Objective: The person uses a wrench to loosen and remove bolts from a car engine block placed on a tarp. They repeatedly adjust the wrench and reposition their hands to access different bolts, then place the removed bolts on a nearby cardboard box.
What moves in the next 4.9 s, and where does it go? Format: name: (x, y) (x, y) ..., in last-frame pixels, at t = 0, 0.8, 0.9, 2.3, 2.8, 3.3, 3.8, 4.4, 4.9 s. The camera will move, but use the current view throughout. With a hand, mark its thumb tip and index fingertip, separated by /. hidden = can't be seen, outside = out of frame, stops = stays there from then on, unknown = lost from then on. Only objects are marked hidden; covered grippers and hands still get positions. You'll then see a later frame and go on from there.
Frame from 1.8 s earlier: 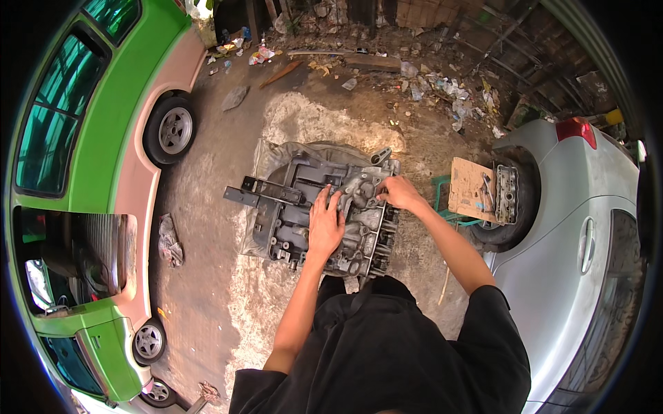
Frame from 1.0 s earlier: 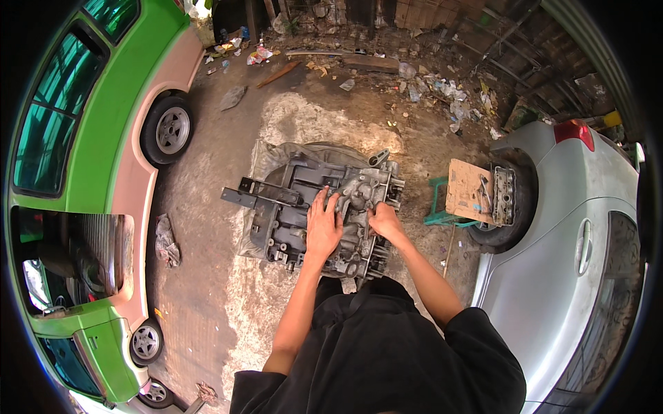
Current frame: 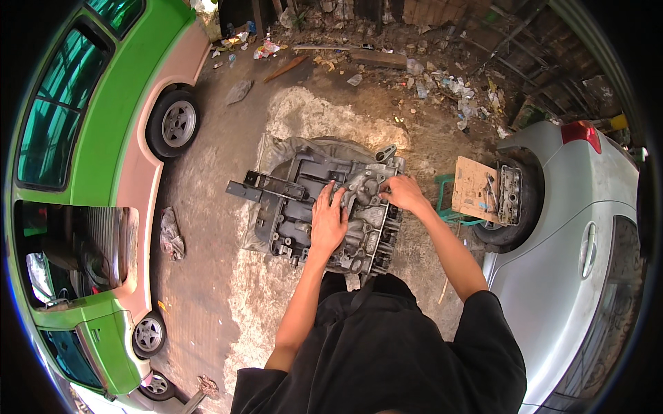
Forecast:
small metal wrench: (382, 190) (376, 207) (376, 207) (381, 200) (379, 209) (387, 189) (379, 190) (377, 210) (389, 189)
right hand: (381, 196)/(382, 194) (372, 208)/(378, 214) (373, 208)/(378, 213) (378, 204)/(389, 203) (374, 206)/(383, 205) (383, 197)/(386, 192) (377, 195)/(383, 188) (372, 205)/(377, 212) (387, 195)/(390, 192)

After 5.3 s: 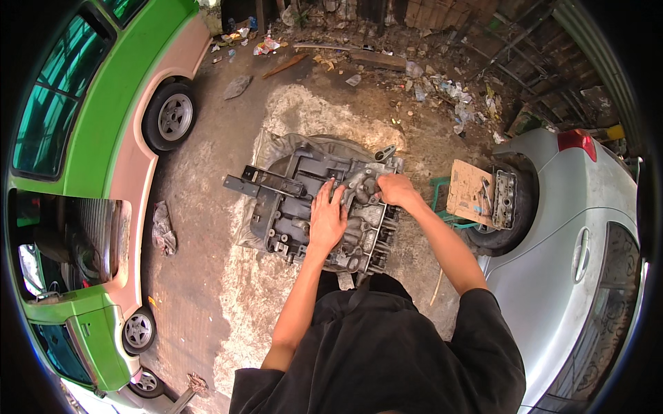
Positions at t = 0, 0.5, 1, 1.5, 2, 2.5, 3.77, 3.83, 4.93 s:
small metal wrench: (377, 190) (375, 210) (390, 191) (379, 188) (375, 208) (391, 199) (376, 200) (376, 201) (390, 213)
right hand: (376, 198)/(384, 191) (369, 202)/(376, 209) (384, 195)/(390, 192) (376, 197)/(384, 191) (371, 201)/(376, 210) (385, 197)/(386, 199) (369, 199)/(376, 201) (369, 196)/(373, 200) (387, 214)/(387, 211)

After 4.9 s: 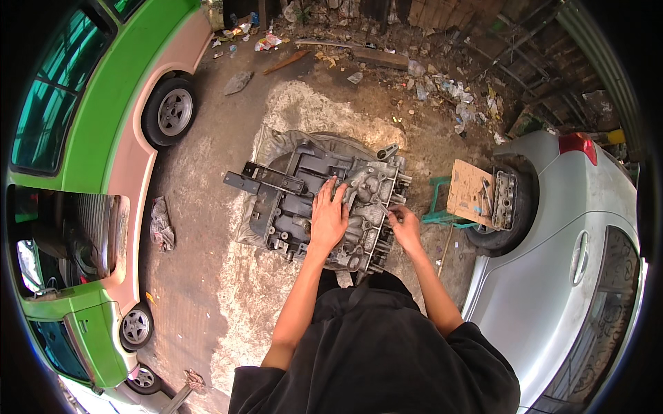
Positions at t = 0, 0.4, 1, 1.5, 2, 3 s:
small metal wrench: (391, 212) (397, 192) (390, 183) (390, 183) (386, 186) (393, 198)
right hand: (388, 213)/(388, 210) (391, 195)/(395, 194) (387, 190)/(389, 185) (386, 190)/(388, 186) (382, 193)/(386, 190) (388, 199)/(390, 199)

